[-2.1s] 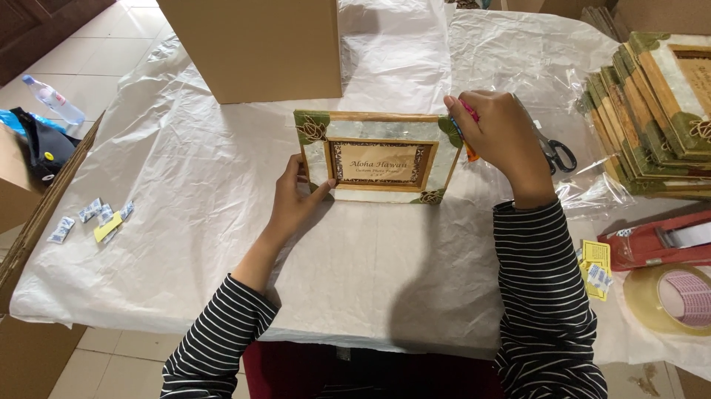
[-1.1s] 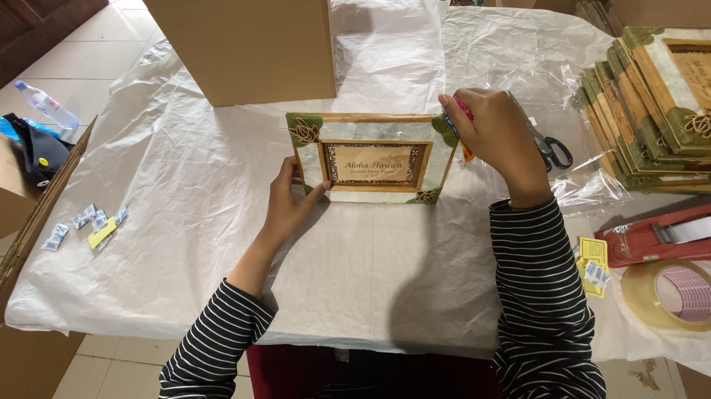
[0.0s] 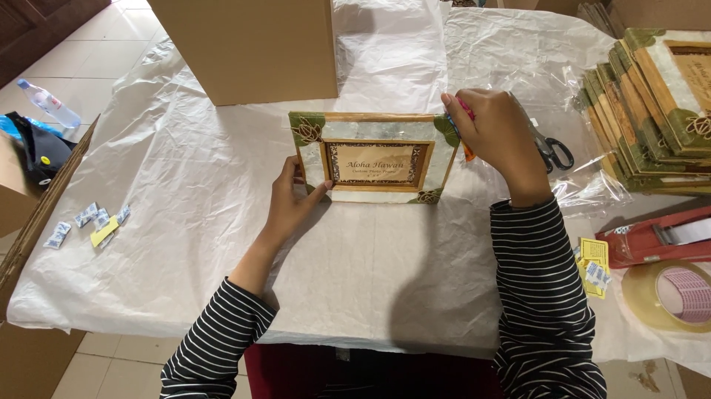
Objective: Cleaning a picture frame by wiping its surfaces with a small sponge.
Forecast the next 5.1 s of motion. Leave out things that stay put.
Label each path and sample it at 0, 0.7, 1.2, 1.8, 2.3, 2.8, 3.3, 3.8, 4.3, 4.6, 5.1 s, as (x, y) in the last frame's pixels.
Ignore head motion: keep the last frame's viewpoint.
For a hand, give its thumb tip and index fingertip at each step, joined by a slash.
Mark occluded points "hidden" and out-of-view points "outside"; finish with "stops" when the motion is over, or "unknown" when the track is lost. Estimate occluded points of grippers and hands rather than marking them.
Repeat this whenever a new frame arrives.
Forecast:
small pink, blue and orange sponge: (464, 116) (472, 109) (438, 119) (423, 122) (443, 110) (445, 114) (461, 107) (465, 105) (462, 106) (452, 105) (440, 114)
right hand: (445, 101)/(463, 127) (452, 91)/(472, 117) (418, 112)/(430, 122) (407, 121)/(415, 116) (427, 107)/(436, 107) (428, 109)/(436, 114) (442, 99)/(452, 106) (448, 96)/(461, 107) (444, 98)/(455, 107) (436, 104)/(445, 99) (422, 109)/(437, 114)

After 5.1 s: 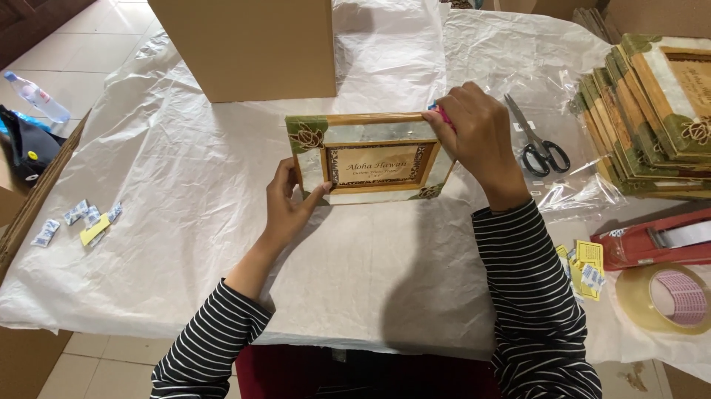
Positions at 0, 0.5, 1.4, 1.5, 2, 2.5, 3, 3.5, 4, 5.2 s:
Aloha Hawaii picture frame with green corners: (375, 161) (385, 167) (388, 173) (388, 172) (389, 172) (387, 173) stops
small pink, blue and orange sponge: (441, 114) (442, 113) (368, 141) (369, 141) (394, 136) (433, 131) (432, 130) (431, 131) (432, 130) (423, 125)
left hand: (331, 186)/(310, 162) (344, 196)/(326, 179) (345, 196)/(341, 179) stops
right hand: (424, 109)/(438, 114) (435, 109)/(447, 113) (370, 155)/(362, 134) (373, 151)/(364, 133) (399, 142)/(395, 129) (421, 127)/(421, 130) (419, 127)/(419, 131) (419, 127)/(419, 132) (420, 127)/(418, 130) (419, 138)/(424, 127)

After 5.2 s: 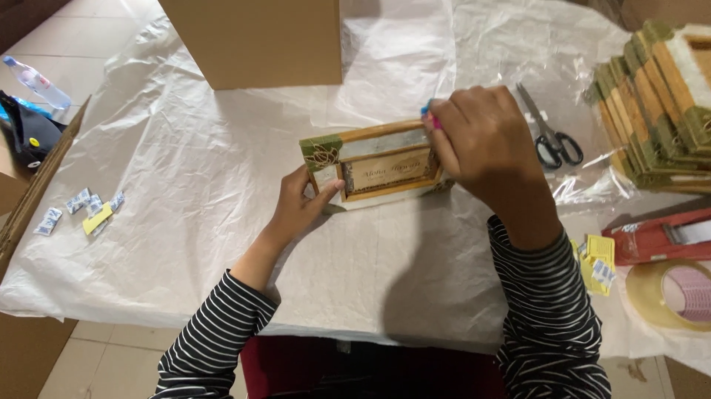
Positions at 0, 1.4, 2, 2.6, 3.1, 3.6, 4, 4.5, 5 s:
small pink, blue and orange sponge: (431, 116) (427, 149) (357, 136) (345, 207) (411, 177) (380, 194) (458, 167) (458, 167) (447, 185)
left hand: (353, 184)/(344, 174) (346, 186)/(339, 174) (331, 179)/(336, 168) (343, 185)/(340, 151) (349, 186)/(342, 158) (351, 186)/(342, 155) (350, 187)/(341, 159) stops
right hand: (427, 129)/(433, 118) (426, 125)/(437, 131) (364, 145)/(353, 130) (348, 221)/(352, 221) (420, 182)/(418, 187) (377, 203)/(385, 209) (452, 170)/(461, 169) (466, 155)/(459, 147) (447, 150)/(449, 171)

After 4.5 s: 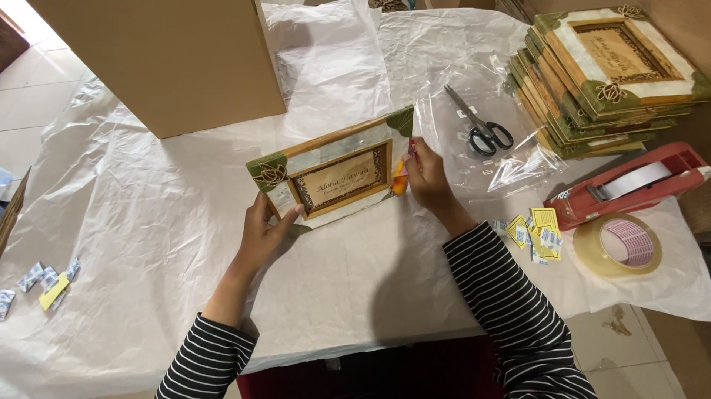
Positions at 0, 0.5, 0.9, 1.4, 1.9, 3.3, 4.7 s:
small pink, blue and orange sponge: (403, 170) (398, 188) (416, 160) (418, 146) (419, 152) (417, 156) (418, 159)
right hand: (407, 158)/(400, 152) (390, 156)/(398, 174) (410, 162)/(408, 143) (415, 154)/(415, 134) (417, 162)/(406, 157) (418, 152)/(414, 155) (412, 151)/(429, 120)

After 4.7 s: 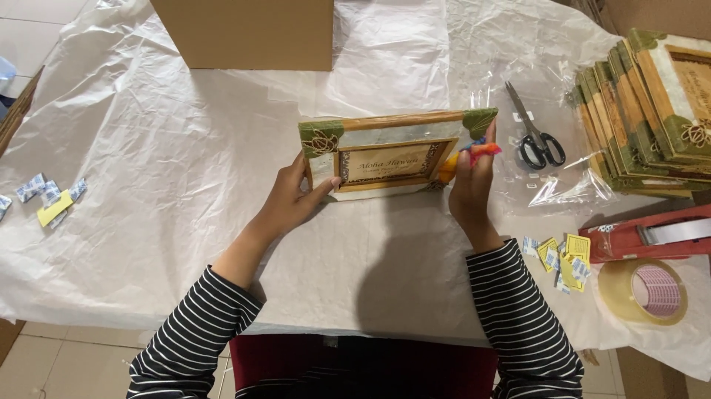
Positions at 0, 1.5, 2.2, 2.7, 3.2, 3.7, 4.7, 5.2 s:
left hand: (341, 180)/(334, 154) (346, 181)/(332, 157) (341, 182)/(331, 145) (344, 183)/(334, 150) (344, 180)/(332, 160) (347, 181)/(332, 162) (346, 181)/(329, 169) (347, 182)/(330, 168)
right hand: (468, 146)/(495, 116) (472, 152)/(464, 148) (475, 152)/(467, 163) (461, 155)/(464, 160) (460, 153)/(464, 169) (460, 157)/(459, 168) stops

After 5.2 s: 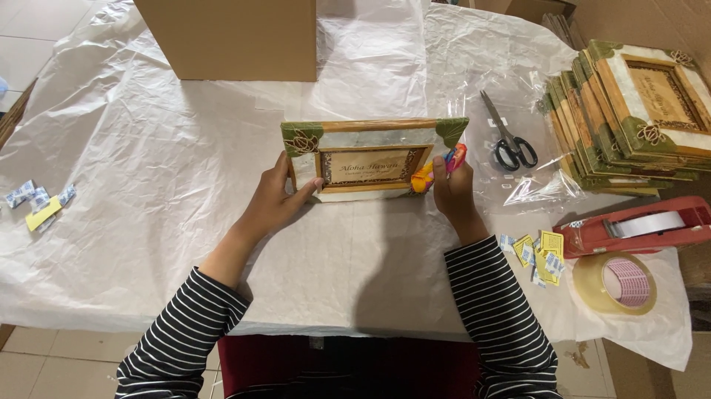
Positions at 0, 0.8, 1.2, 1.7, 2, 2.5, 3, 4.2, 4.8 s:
small pink, blue and orange sponge: (442, 165) (452, 165) (444, 165) (444, 165) (441, 166) (443, 165) (443, 165) (443, 167) (455, 196)
right hand: (437, 160)/(436, 170) (460, 150)/(447, 163) (429, 161)/(434, 161) (428, 161)/(437, 165) (425, 160)/(433, 165) (437, 157)/(440, 168) (439, 155)/(439, 172) (439, 153)/(440, 173) (448, 207)/(463, 190)

